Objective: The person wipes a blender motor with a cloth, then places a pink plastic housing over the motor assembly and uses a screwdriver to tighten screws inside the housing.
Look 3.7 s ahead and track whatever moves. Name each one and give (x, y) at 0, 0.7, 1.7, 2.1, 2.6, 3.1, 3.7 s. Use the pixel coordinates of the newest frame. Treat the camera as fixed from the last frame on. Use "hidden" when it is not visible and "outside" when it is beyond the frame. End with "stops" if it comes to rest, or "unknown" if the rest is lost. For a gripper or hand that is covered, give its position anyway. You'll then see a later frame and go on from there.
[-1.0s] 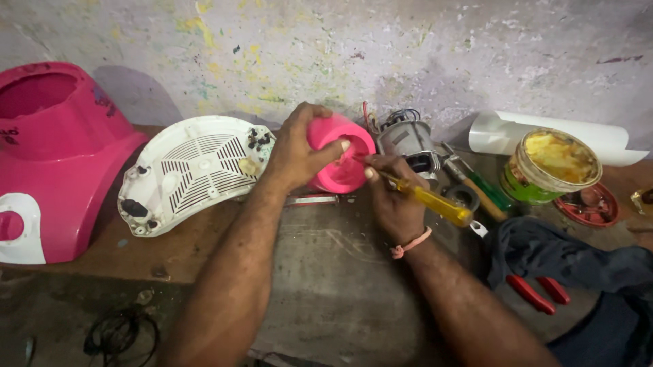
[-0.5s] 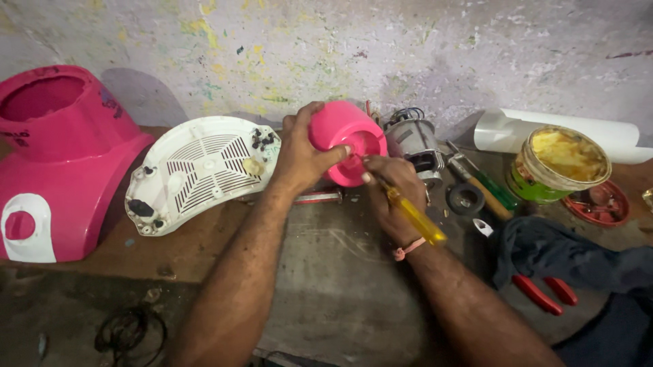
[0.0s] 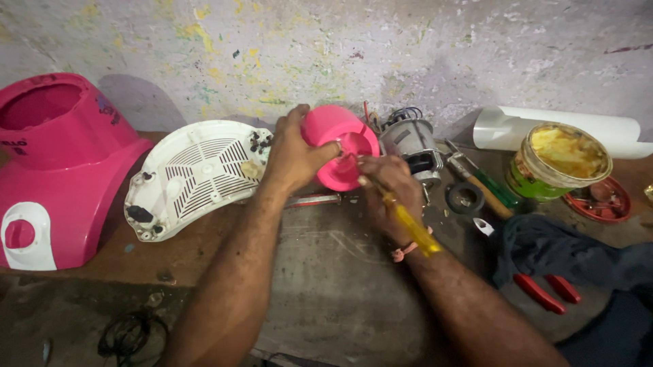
yellow-handled screwdriver: (400, 213) (409, 195) (409, 193) (411, 192) (408, 191) (408, 191) (416, 191)

